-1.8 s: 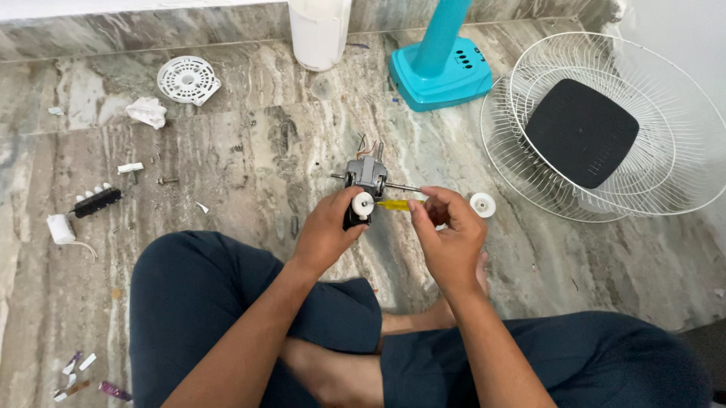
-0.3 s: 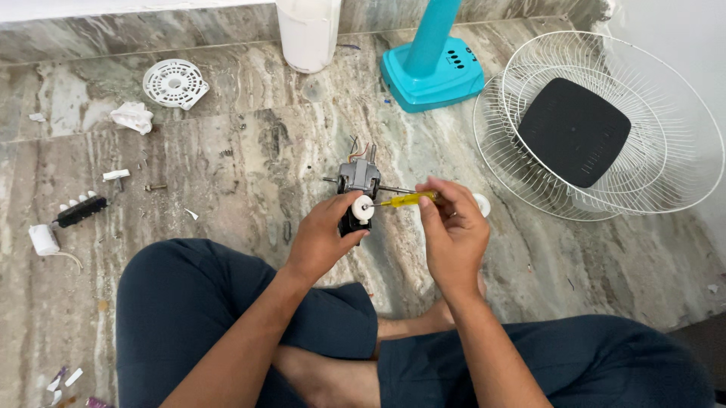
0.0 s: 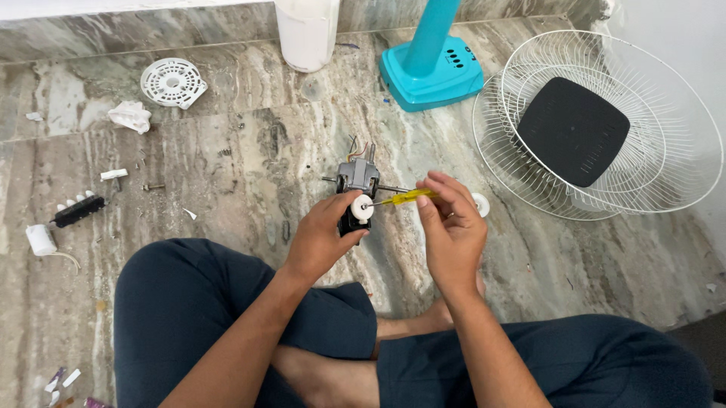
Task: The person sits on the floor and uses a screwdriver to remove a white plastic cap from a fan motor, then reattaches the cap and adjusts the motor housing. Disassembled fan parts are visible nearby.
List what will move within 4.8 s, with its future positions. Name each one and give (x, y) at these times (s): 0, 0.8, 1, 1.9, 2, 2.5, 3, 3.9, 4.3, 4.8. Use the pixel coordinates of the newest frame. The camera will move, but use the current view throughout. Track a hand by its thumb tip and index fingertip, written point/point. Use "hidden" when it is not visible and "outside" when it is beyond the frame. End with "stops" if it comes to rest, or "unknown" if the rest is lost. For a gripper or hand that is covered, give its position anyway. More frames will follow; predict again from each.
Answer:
yellow-handled screwdriver: (402, 197) (401, 198) (401, 198) (432, 246) (442, 248) hidden hidden (401, 220) stops
round white plastic cap: (362, 207) (362, 207) (363, 208) (360, 207) (356, 203) (352, 197) (352, 197) (370, 213) (372, 212) (375, 208)
small metal screw: (365, 206) (365, 207) (366, 208) hidden hidden hidden (377, 248) stops
left hand: (365, 235)/(358, 192) (366, 236)/(358, 192) (366, 237)/(358, 193) (364, 235)/(357, 190) (362, 231)/(352, 187) (359, 223)/(348, 180) (359, 225)/(348, 183) (369, 237)/(369, 196) (368, 237)/(371, 196) (367, 230)/(363, 191)
right hand: (422, 203)/(425, 183) (421, 202)/(427, 181) (414, 204)/(426, 180) (439, 199)/(438, 190) (436, 201)/(435, 190) (385, 257)/(384, 245) (388, 245)/(383, 231) (375, 218)/(378, 211) (377, 211)/(382, 207) (368, 221)/(379, 192)

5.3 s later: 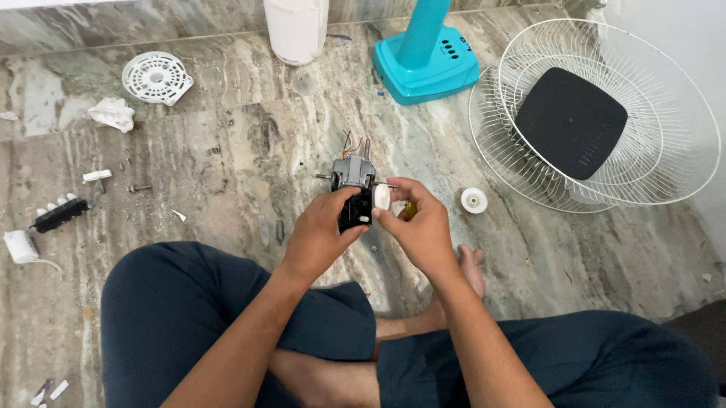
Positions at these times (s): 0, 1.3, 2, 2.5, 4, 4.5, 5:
round white plastic cap: (382, 197) (379, 200) (370, 209) (369, 211) (369, 211) (376, 216) (367, 209)
black gearbox housing: (356, 211) (354, 211) (352, 218) (351, 221) (357, 227) (361, 234) (354, 225)
left hand: (363, 229)/(354, 189) (365, 231)/(351, 184) (362, 236)/(356, 182) (361, 237)/(359, 186) (369, 243)/(363, 190) (374, 253)/(370, 198) (366, 240)/(362, 197)
right hand: (378, 213)/(388, 182) (375, 219)/(381, 187) (364, 227)/(375, 199) (361, 226)/(376, 200) (370, 218)/(373, 191) (366, 222)/(389, 220) (398, 204)/(402, 194)

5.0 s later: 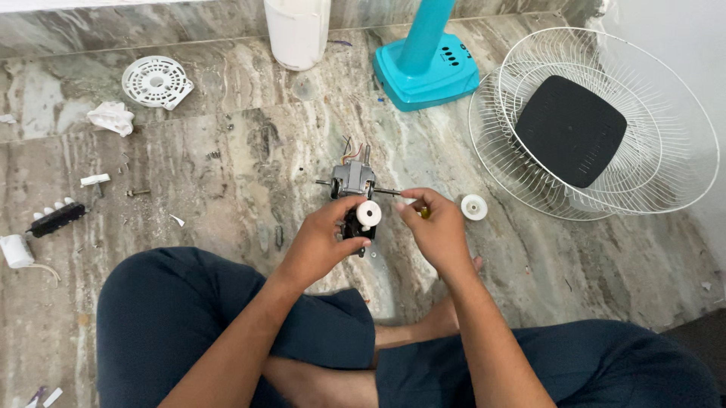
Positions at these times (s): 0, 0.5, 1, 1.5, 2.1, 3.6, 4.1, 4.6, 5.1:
yellow-handled screwdriver: (423, 212) (445, 282) (398, 231) (410, 215) (408, 221) (380, 259) (386, 261) (399, 223) (403, 221)
small metal screw: (375, 254) (375, 254) (375, 233) (376, 213) (376, 213) (371, 208) stops
right hand: (400, 207)/(404, 198) (379, 261)/(377, 250) (381, 233)/(382, 227) (375, 213)/(383, 210) (381, 215)/(375, 214) (377, 212)/(373, 210) (379, 210)/(378, 213) (378, 207)/(377, 205) (376, 207)/(378, 206)

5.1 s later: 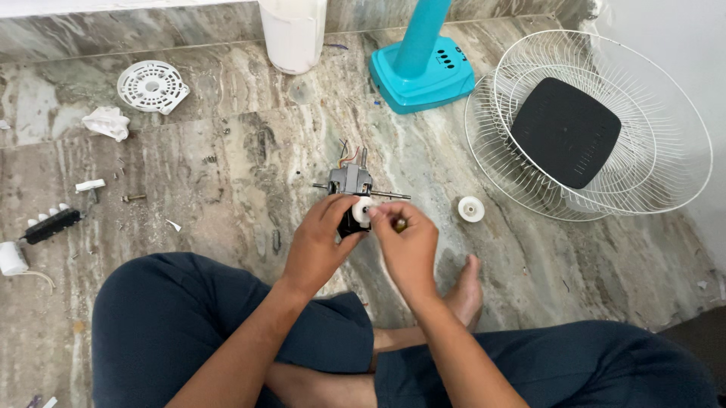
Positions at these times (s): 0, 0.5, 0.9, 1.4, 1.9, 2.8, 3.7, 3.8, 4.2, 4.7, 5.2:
yellow-handled screwdriver: (400, 226) (406, 215) (406, 206) (398, 211) (396, 206) (397, 204) (390, 203) (392, 202) (394, 202) (391, 205) (391, 208)
right hand: (373, 211)/(375, 211) (428, 196)/(432, 185) (398, 209)/(412, 197) (393, 213)/(404, 200) (385, 207)/(398, 188) (385, 209)/(400, 188) (395, 203)/(400, 185) (397, 204)/(400, 175) (399, 207)/(401, 177) (397, 216)/(394, 189) (395, 207)/(398, 193)

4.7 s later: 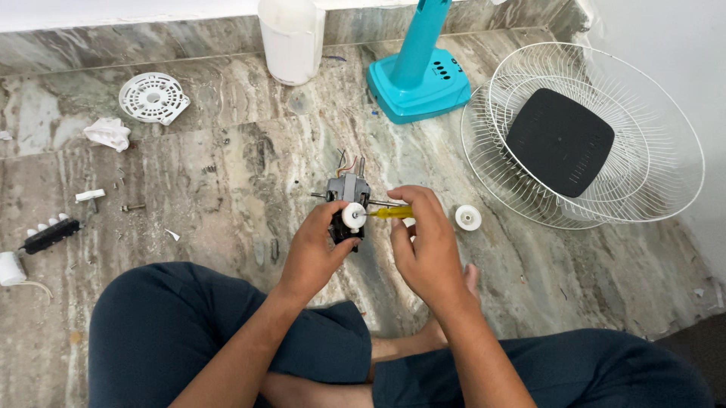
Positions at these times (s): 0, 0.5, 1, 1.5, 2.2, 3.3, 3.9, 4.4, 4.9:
yellow-handled screwdriver: (390, 212) (391, 214) (393, 212) (392, 210) (391, 215) (393, 222) (395, 222) (389, 225) (382, 227)
round white plastic cap: (354, 215) (356, 217) (355, 217) (359, 217) (357, 218) (355, 228) (358, 231) (352, 234) (345, 230)
small metal screw: (355, 214) (357, 216) (358, 215) (360, 216) (359, 217) (357, 227) (360, 229) (354, 233) (347, 229)
left hand: (359, 241)/(346, 203) (359, 243)/(349, 206) (359, 243)/(348, 206) (361, 243)/(351, 206) (361, 244)/(350, 206) (357, 255)/(353, 215) (355, 251)/(354, 217) (349, 249)/(352, 222) (347, 247)/(345, 216)
right hand: (397, 222)/(393, 196) (395, 214)/(397, 200) (389, 220)/(397, 196) (391, 213)/(402, 196) (391, 223)/(391, 192) (393, 229)/(395, 215) (390, 224)/(398, 217) (391, 233)/(391, 220) (381, 234)/(386, 221)

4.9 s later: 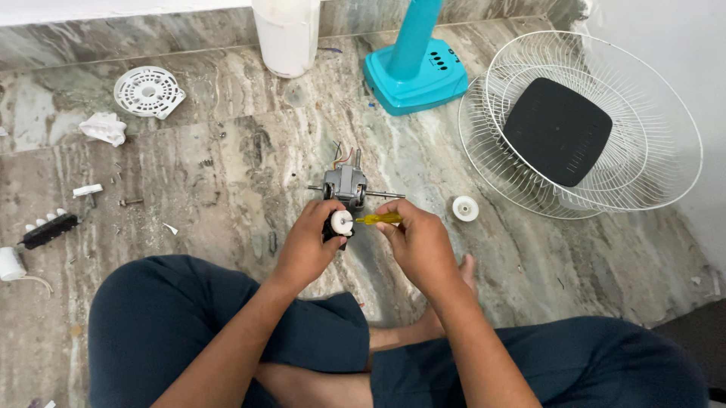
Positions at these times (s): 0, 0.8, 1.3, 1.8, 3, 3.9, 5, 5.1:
yellow-handled screwdriver: (378, 219) (383, 220) (377, 225) (376, 225) (372, 226) (399, 206) (392, 209) (392, 210)
round white plastic cap: (341, 222) (344, 227) (341, 225) (341, 224) (342, 228) (357, 221) stops
black gearbox housing: (332, 230) (334, 232) (332, 233) (332, 232) (334, 234) (349, 220) (364, 223) (365, 224)
small metal screw: (344, 221) (347, 226) (344, 225) (342, 224) (344, 227) (359, 220) stops
left hand: (344, 239)/(341, 208) (344, 242)/(343, 214) (345, 241)/(346, 213) (346, 239)/(346, 211) (344, 240)/(346, 212) (363, 235)/(352, 193) stops
right hand: (377, 226)/(382, 212) (378, 225)/(386, 209) (379, 234)/(376, 219) (374, 232)/(378, 218) (369, 233)/(374, 228) (360, 235)/(366, 208) (352, 233)/(364, 203) (352, 232)/(364, 201)

